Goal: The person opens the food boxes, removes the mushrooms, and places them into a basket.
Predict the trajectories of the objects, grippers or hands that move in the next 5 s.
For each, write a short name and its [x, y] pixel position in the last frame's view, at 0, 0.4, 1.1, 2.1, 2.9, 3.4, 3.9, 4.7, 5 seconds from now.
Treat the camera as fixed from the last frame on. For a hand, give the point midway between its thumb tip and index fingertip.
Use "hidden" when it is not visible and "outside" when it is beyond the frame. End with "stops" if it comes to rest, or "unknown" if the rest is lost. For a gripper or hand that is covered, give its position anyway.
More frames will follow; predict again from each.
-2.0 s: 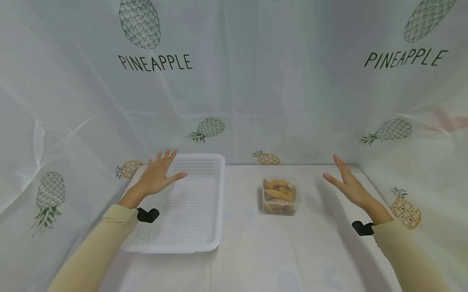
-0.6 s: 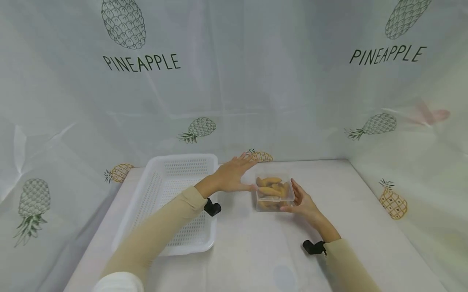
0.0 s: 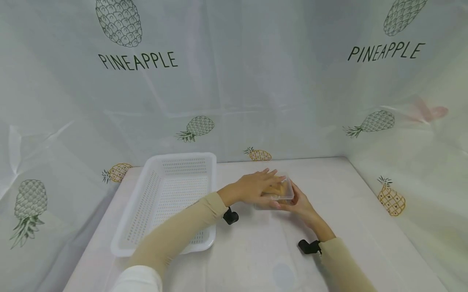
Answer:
left hand: [284, 193] [291, 197] [290, 199] [289, 199] [287, 197] [282, 172] [272, 162] [255, 152] [255, 153]

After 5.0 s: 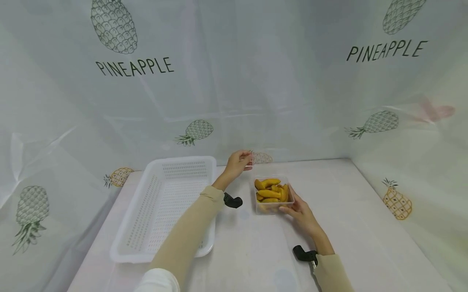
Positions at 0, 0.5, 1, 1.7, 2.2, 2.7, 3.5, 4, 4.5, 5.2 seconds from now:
yellow mushroom: [282, 192] [282, 192] [282, 192] [282, 192] [282, 192] [282, 192] [282, 193] [281, 192] [281, 191] [259, 170]
left hand: [254, 156] [253, 160] [253, 167] [253, 170] [259, 159] [278, 172] [289, 194] [288, 197] [288, 197] [266, 159]

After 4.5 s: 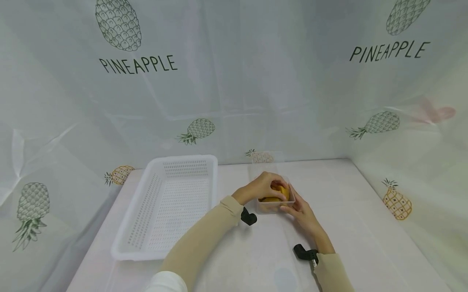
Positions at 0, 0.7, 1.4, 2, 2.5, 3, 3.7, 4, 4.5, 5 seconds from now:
yellow mushroom: [282, 191] [261, 169] [208, 159] [186, 171] [200, 187] stops
left hand: [290, 196] [268, 158] [209, 146] [187, 160] [185, 166] [208, 160] [256, 171] [264, 177] [266, 181] [265, 186]

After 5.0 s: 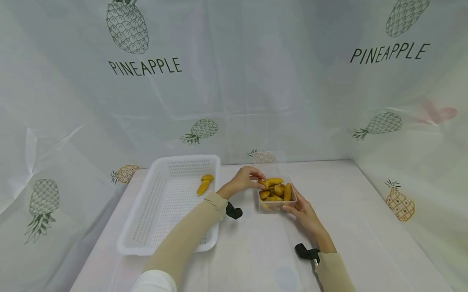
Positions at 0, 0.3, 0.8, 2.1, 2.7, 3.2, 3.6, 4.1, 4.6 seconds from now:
yellow mushroom: [271, 182] [272, 183] [272, 182] [248, 161] [211, 161] [199, 169] [192, 177] [187, 200] [187, 200]
left hand: [267, 185] [268, 186] [269, 186] [242, 163] [204, 164] [193, 171] [186, 177] [191, 176] [210, 173]

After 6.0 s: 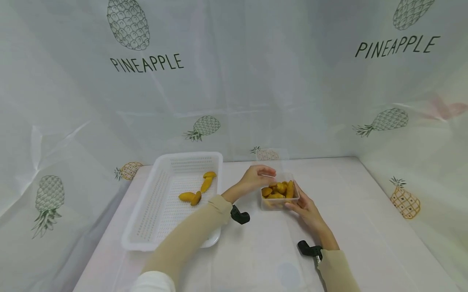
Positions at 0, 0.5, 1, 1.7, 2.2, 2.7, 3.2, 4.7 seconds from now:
yellow mushroom: [280, 188] [280, 188] [280, 188] [280, 187] [280, 187] [281, 184] [281, 183] [278, 179]
left hand: [278, 178] [285, 183] [285, 185] [284, 187] [284, 185] [281, 182] [279, 180] [274, 176]

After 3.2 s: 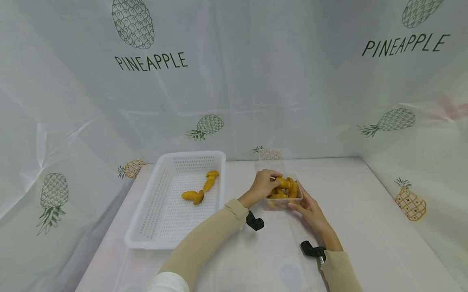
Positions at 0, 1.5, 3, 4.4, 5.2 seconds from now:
yellow mushroom: [284, 183] [282, 179] [237, 158] [188, 176] [197, 188]
left hand: [283, 180] [278, 176] [227, 156] [173, 166] [189, 159]

